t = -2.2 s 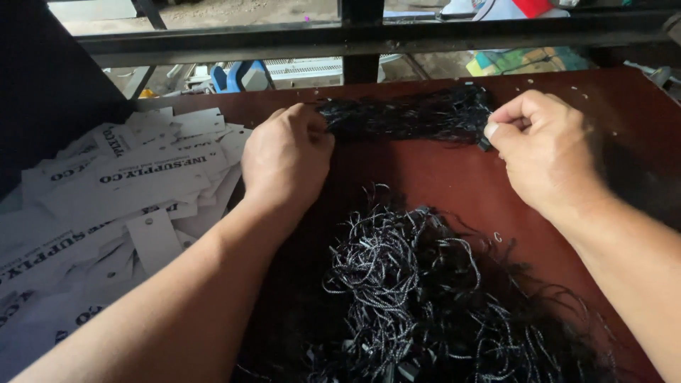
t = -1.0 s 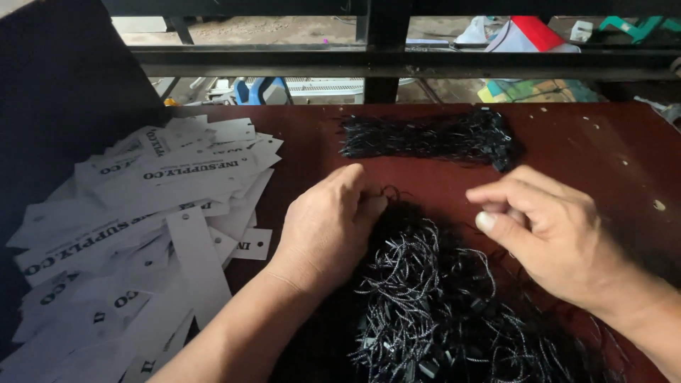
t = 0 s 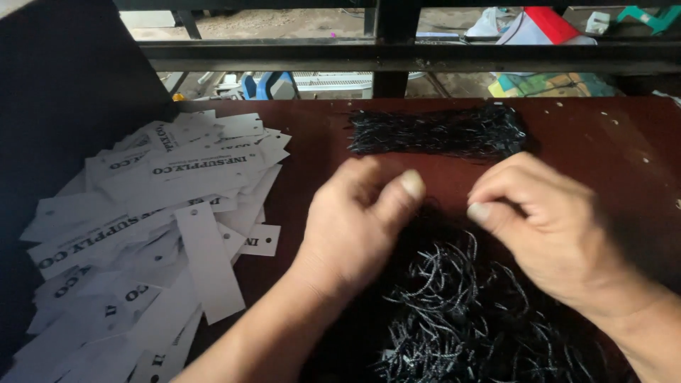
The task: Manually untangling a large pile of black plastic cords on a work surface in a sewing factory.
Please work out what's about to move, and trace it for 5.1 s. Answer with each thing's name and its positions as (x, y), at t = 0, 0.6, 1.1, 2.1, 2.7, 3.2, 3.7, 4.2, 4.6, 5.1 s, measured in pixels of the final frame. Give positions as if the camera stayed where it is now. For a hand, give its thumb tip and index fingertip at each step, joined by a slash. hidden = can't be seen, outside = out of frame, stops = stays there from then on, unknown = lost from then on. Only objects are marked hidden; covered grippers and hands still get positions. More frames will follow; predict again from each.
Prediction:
black tag cord: (447, 206) (511, 182) (549, 196) (440, 132) hidden hidden hidden hidden hidden hidden
black tag cord: hidden hidden hidden hidden (453, 221) (468, 209) (522, 211) (521, 193) (447, 147) hidden
left hand: (417, 181)/(407, 189) (483, 192)/(478, 208) (521, 223)/(532, 227) (360, 137)/(363, 141) (438, 230)/(409, 232) (411, 212)/(396, 226) (534, 232)/(501, 248) (506, 202)/(487, 223) (350, 152)/(365, 151) (346, 137)/(351, 116)
right hand: (471, 205)/(475, 211) (546, 167)/(549, 176) (596, 153)/(594, 157) (522, 134)/(517, 131) (480, 245)/(462, 231) (504, 209)/(514, 215) (524, 189)/(541, 188) (553, 180)/(561, 187) (545, 140)/(547, 146) (550, 128)/(543, 119)

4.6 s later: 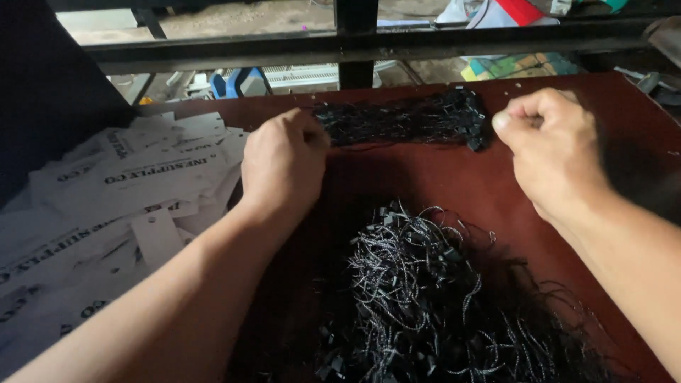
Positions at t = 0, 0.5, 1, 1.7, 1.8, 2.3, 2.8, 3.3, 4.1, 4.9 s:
black tag cord: hidden hidden hidden (427, 216) (425, 216) (426, 216) (442, 202) (465, 179) (480, 162) (399, 115)
left hand: (314, 144)/(329, 143) (308, 129)/(313, 108) (375, 214)/(363, 206) (366, 206)/(353, 206) (366, 206)/(351, 206) (366, 203)/(346, 208) (389, 184)/(366, 197) (489, 211)/(474, 199) (436, 195)/(422, 208) (310, 125)/(314, 124)
right hand: (505, 120)/(507, 126) (508, 108)/(502, 99) (433, 211)/(436, 221) (440, 217)/(450, 222) (438, 218)/(436, 215) (445, 222)/(447, 223) (463, 197)/(463, 191) (484, 172)/(473, 159) (549, 125)/(541, 118) (489, 108)/(485, 105)

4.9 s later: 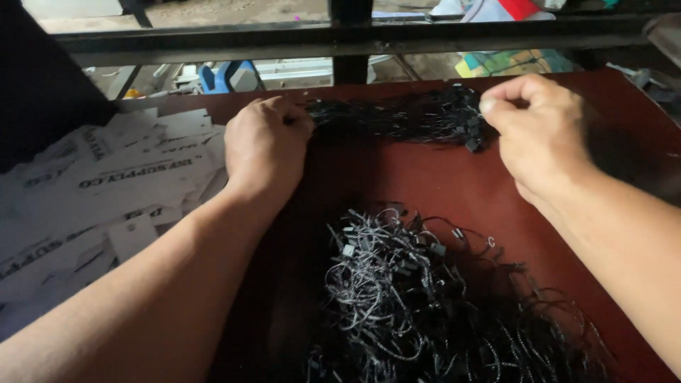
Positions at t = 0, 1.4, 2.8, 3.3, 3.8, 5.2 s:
black tag cord: hidden hidden hidden hidden (387, 166) (432, 193)
left hand: (303, 123)/(307, 122) (354, 202)/(349, 197) (367, 203)/(351, 210) (362, 197)/(350, 206) (380, 188)/(382, 174) (328, 222)/(336, 221)
right hand: (489, 106)/(485, 103) (454, 222)/(445, 208) unknown

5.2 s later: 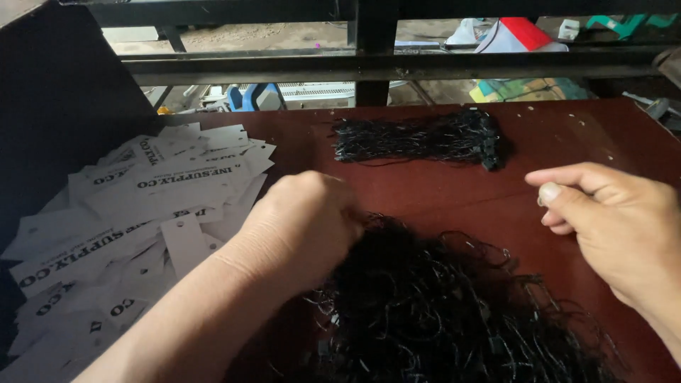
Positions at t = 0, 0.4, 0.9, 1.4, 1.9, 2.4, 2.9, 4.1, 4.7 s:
black tag cord: (452, 204) (489, 193) (422, 154) hidden hidden hidden hidden hidden hidden
black tag cord: hidden hidden hidden hidden hidden (432, 229) (429, 227) (496, 195) (480, 202)
left hand: (357, 226)/(363, 226) (442, 215)/(429, 229) (338, 156)/(339, 161) (340, 148)/(333, 154) (401, 214)/(380, 225) (397, 224)/(398, 227) (401, 226)/(398, 230) (460, 224)/(458, 240) (480, 231)/(467, 210)
right hand: (549, 188)/(533, 178) (532, 162)/(537, 158) (507, 147)/(503, 146) (510, 155)/(500, 144) (452, 231)/(440, 223) (448, 233)/(447, 241) (459, 230)/(447, 223) (546, 162)/(543, 167) (502, 179)/(504, 178)

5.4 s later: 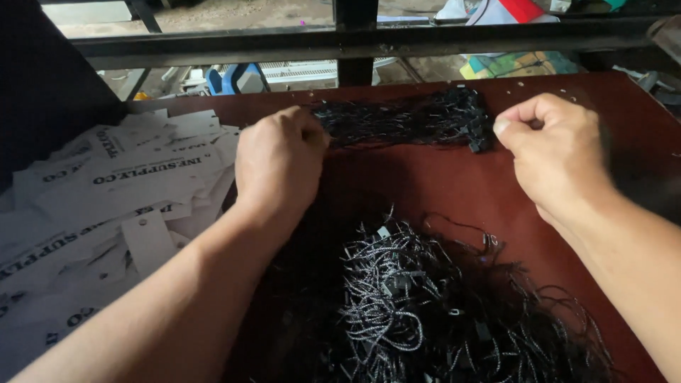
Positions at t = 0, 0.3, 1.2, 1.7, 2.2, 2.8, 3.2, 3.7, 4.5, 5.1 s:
black tag cord: hidden hidden hidden hidden hidden hidden (384, 214) (398, 217) (447, 192) (463, 190)
left hand: (314, 139)/(325, 141) (325, 139)/(324, 139) (378, 228)/(368, 237) (375, 227)/(360, 238) (350, 210)/(347, 221) (368, 224)/(377, 229) (377, 233)/(385, 236) (372, 229)/(376, 227) (416, 204)/(400, 229) (408, 228)/(378, 247)
right hand: (511, 130)/(499, 129) (494, 129)/(487, 130) (458, 176)/(445, 172) (474, 244)/(470, 244) (501, 207)/(498, 216) (435, 203)/(407, 181) (402, 217)/(406, 223) (421, 227)/(410, 219) (490, 182)/(480, 172) (536, 157)/(518, 160)

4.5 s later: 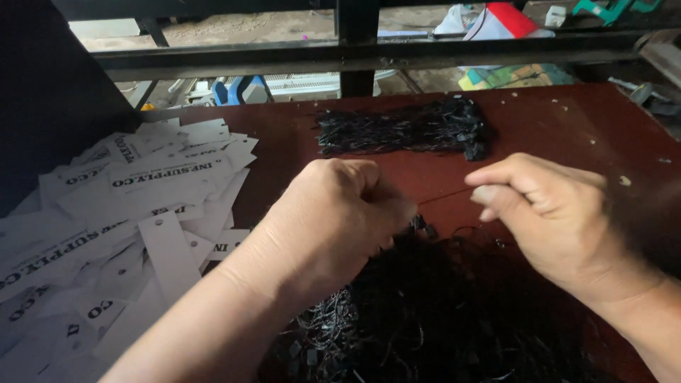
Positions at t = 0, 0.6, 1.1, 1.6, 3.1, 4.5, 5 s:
black tag cord: (443, 197) (458, 195) (415, 158) (405, 140) hidden hidden hidden
left hand: (414, 207)/(398, 229) (406, 230)/(379, 247) (331, 157)/(328, 170) (319, 145)/(326, 152) (349, 203)/(352, 209) (427, 202)/(408, 223) (407, 191)/(391, 216)
right hand: (483, 187)/(473, 178) (526, 166)/(510, 169) (502, 159)/(495, 162) (489, 136)/(479, 138) (433, 209)/(433, 218) (444, 195)/(432, 193) (442, 198)/(435, 193)

